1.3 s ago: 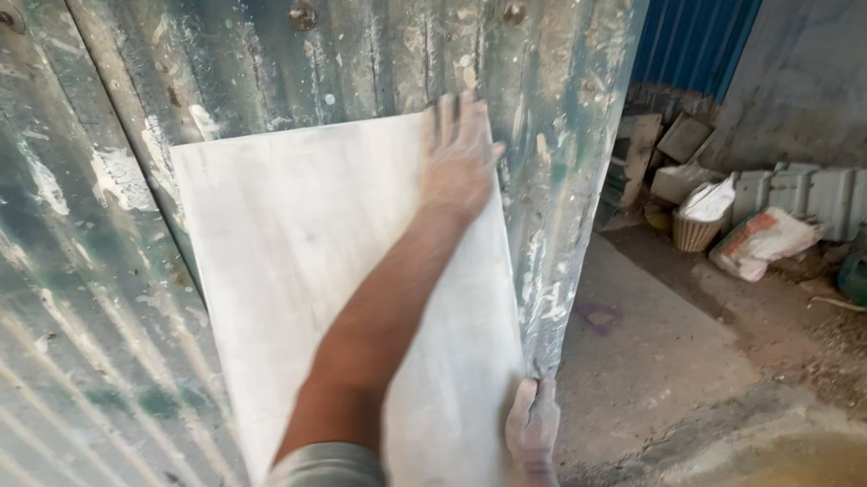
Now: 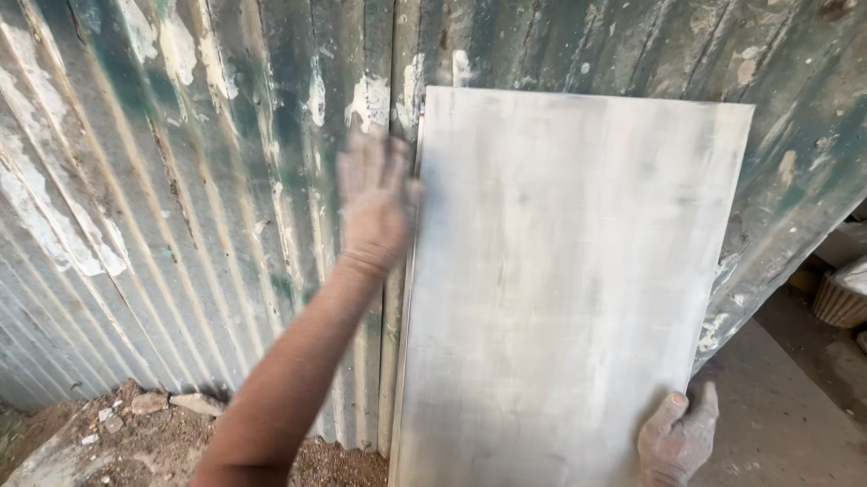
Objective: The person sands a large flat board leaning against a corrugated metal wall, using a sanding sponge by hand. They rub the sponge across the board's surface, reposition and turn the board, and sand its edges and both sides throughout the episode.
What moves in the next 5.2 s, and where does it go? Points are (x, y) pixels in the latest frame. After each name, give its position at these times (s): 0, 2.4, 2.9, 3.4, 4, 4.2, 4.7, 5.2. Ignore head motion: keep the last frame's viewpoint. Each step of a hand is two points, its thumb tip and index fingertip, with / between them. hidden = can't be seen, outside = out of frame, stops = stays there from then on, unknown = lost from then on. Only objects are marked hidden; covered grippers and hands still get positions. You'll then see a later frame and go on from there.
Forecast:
large flat white board: (562, 304) outside (537, 419) (526, 388) (533, 399) (540, 376) (537, 331) (527, 316)
dark dusty sanding sponge: hidden outside (441, 462) (411, 412) (437, 463) (452, 384) (490, 178) (528, 372)
left hand: (405, 189)/(385, 148) outside (466, 463)/(453, 413) (404, 435)/(449, 394) (447, 455)/(469, 445) (501, 257)/(509, 209) (523, 223)/(528, 178) (527, 281)/(568, 280)

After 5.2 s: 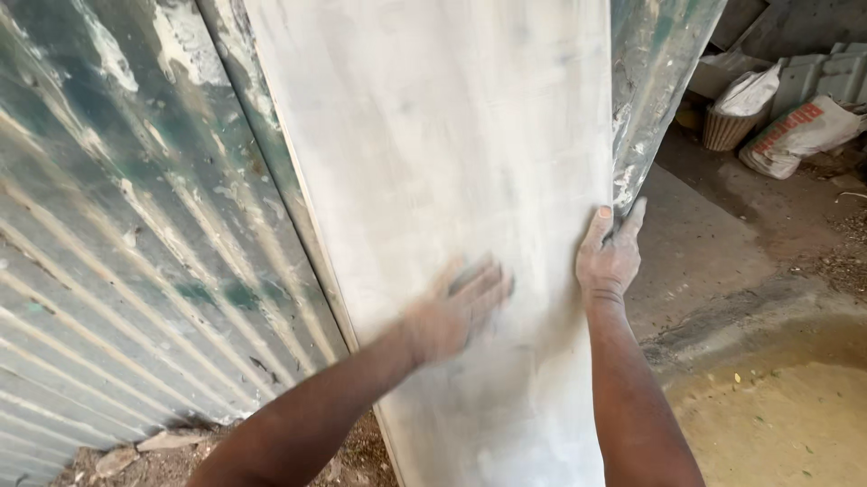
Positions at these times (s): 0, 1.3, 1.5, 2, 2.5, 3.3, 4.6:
large flat white board: (461, 230) (442, 210) (443, 213) (469, 259) (470, 266) (450, 245) (468, 233)
dark dusty sanding sponge: (477, 281) (536, 71) (546, 36) (431, 309) (375, 291) (592, 94) hidden
left hand: (448, 196)/(487, 181) (585, 202)/(617, 171) (572, 93)/(583, 41) (417, 317)/(420, 310) (414, 281)/(396, 264) (363, 274)/(368, 276) (373, 276)/(380, 285)
right hand: (597, 204)/(629, 194) (647, 232)/(624, 211) (632, 230)/(623, 213) (556, 282)/(574, 241) (591, 242)/(611, 199) (507, 121)/(543, 77) (412, 47)/(403, 13)

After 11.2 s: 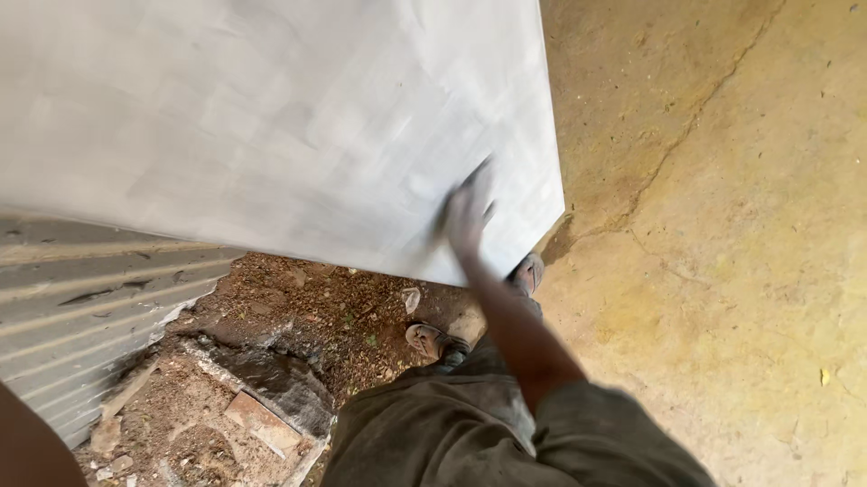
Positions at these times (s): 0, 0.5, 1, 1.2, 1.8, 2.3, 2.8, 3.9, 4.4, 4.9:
large flat white board: (312, 115) (275, 125) (199, 37) outside outside outside outside outside (404, 45) hidden
dark dusty sanding sponge: (474, 183) (521, 131) outside outside hidden hidden hidden (155, 170) hidden hidden
right hand: (460, 185)/(480, 166) (527, 94)/(531, 88) outside outside outside unknown

